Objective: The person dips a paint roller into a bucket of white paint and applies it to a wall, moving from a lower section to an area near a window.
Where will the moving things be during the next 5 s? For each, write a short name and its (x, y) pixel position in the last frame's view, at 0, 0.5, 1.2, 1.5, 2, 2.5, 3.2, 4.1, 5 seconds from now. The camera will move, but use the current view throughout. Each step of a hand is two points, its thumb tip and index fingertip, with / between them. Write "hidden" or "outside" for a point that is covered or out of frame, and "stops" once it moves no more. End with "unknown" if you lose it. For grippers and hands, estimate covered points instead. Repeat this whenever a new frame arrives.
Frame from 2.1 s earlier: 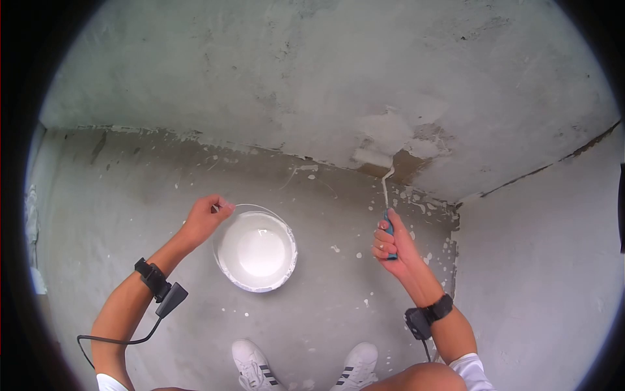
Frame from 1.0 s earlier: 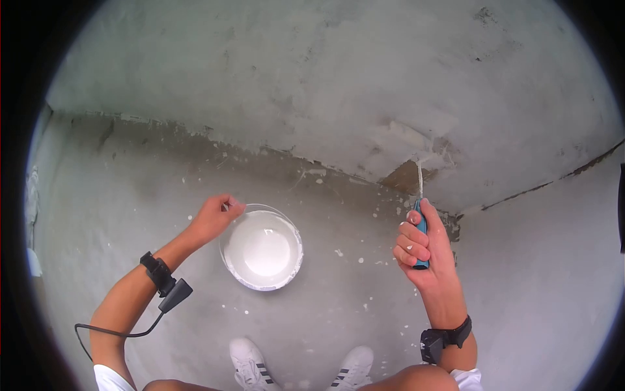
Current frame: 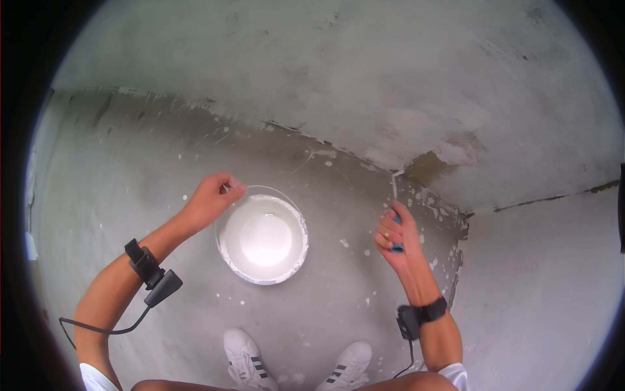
small paint roller with blue handle: (394, 191) (427, 174) (528, 193) (489, 198) (446, 200) (474, 202) (436, 205) (425, 210) (507, 208)
right hand: (395, 202)/(395, 215) (433, 193)/(434, 208) (531, 220)/(532, 244) (496, 221)/(496, 242) (451, 214)/(454, 230) (478, 224)/(482, 244) (442, 210)/(447, 223) (424, 214)/(426, 224) (516, 230)/(518, 249)

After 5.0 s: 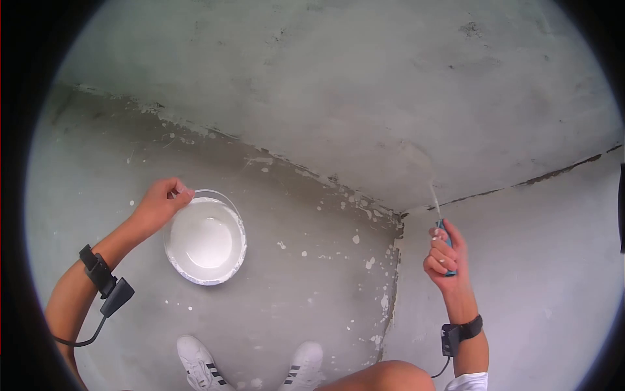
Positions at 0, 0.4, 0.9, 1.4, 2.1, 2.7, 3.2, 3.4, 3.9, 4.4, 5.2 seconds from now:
small paint roller with blue handle: (436, 202) (409, 209) (349, 212) (356, 213) (376, 186) (400, 226) (322, 263) (312, 247) (384, 243) (407, 207) (391, 203)
white paint bucket with wire handle: (206, 240) (208, 240) (210, 238) (209, 238) (211, 238) (209, 237) (212, 258) (212, 239) stops
left hand: (192, 193)/(184, 202) (191, 198)/(184, 204) (194, 196)/(187, 204) (194, 196)/(185, 204) (194, 195)/(186, 203) (190, 188)/(187, 180) (176, 199)/(174, 193) (181, 195)/(179, 192) (171, 198)/(172, 197) stops
right hand: (447, 221)/(450, 238) (407, 233)/(400, 249) (349, 217)/(348, 227) (357, 226)/(352, 238) (383, 212)/(373, 228) (403, 259)/(390, 261) (328, 297)/(323, 290) (322, 304)/(325, 293) (387, 283)/(387, 281) (406, 239)/(406, 241) (385, 236)/(382, 239)

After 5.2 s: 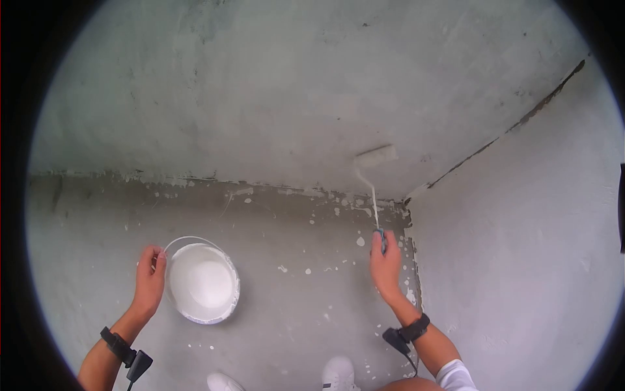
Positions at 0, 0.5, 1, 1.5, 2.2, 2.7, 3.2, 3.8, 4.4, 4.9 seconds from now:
small paint roller with blue handle: (374, 198) (380, 200) (362, 196) (318, 191) (323, 210) (322, 205) (307, 213) (359, 210) (355, 212) (334, 184)
white paint bucket with wire handle: (202, 283) (204, 283) (203, 284) (202, 283) (202, 284) (204, 284) (204, 284) (201, 285) (194, 287) (188, 291)
right hand: (376, 235)/(376, 239) (382, 227)/(373, 235) (367, 227)/(360, 238) (316, 219)/(312, 232) (324, 241)/(320, 254) (321, 237)/(318, 249) (313, 246)/(307, 257) (362, 230)/(357, 241) (360, 230)/(355, 242) (340, 183)/(339, 193)

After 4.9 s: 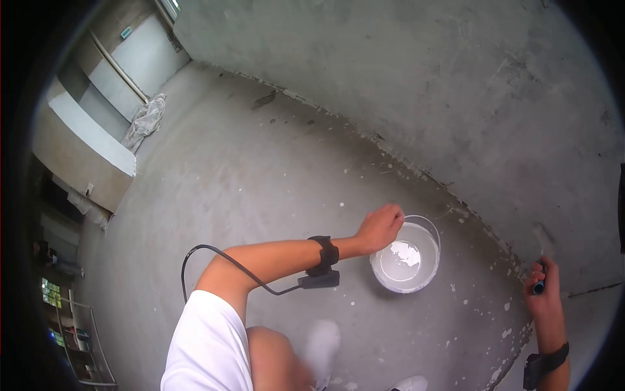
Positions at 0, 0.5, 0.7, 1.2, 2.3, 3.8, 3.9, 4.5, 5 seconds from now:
small paint roller with blue handle: (542, 254) (507, 274) hidden hidden (557, 230) hidden hidden hidden hidden
right hand: (545, 256)/(541, 262) (519, 261)/(515, 266) (511, 253)/(502, 257) (502, 248)/(501, 259) (553, 245)/(543, 249) unknown

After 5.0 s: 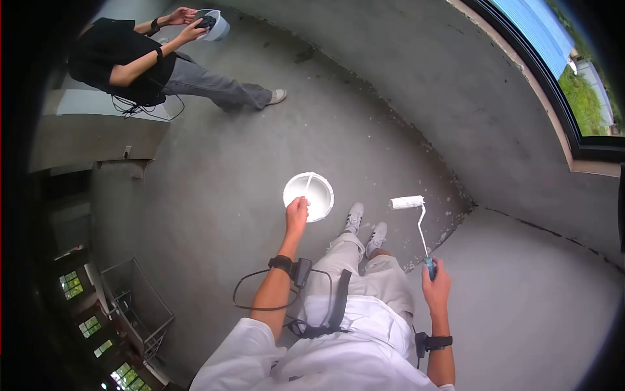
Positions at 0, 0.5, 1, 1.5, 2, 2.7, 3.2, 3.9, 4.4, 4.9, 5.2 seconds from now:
small paint roller with blue handle: (421, 230) (339, 231) (358, 277) (497, 276) (498, 192) (515, 270) (495, 202) (570, 304) (485, 164) (551, 264) (559, 367)
white paint bucket with wire handle: (309, 196) (322, 195) (333, 220) (390, 185) (343, 182) (322, 186) (315, 200) (276, 197) (278, 202) (263, 209) (237, 207)
left hand: (302, 198)/(308, 205) (309, 185)/(317, 199) (314, 213)/(322, 222) (365, 174)/(370, 183) (317, 174)/(321, 182) (293, 188)/(299, 193) (290, 201)/(293, 208) (254, 204)/(258, 209) (245, 216)/(249, 218) (237, 212)/(238, 217) (220, 209)/(220, 213)
right hand: (425, 267)/(431, 260) (342, 271)/(351, 260) (356, 332)/(370, 322) (465, 329)/(467, 323) (485, 247)/(494, 242) (488, 291)/(474, 293) (480, 221)/(465, 228) (531, 346)/(508, 352) (471, 182)/(464, 191) (530, 287)/(516, 296) (532, 377)/(517, 383)

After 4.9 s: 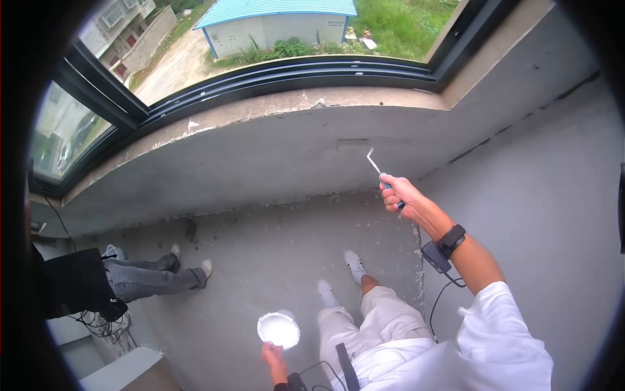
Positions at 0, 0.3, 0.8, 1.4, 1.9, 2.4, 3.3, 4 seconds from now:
small paint roller with blue handle: (372, 162) (415, 153) (391, 170) (378, 180) (453, 155) (397, 176) (431, 164) (425, 168)
white paint bucket with wire handle: (278, 329) (263, 341) (281, 336) (304, 329) (321, 360) (326, 341) (333, 307) (321, 324)
left hand: (266, 345)/(269, 347) (253, 352)/(255, 354) unknown
right hand: (383, 178)/(385, 188) (426, 174)/(427, 186) unknown

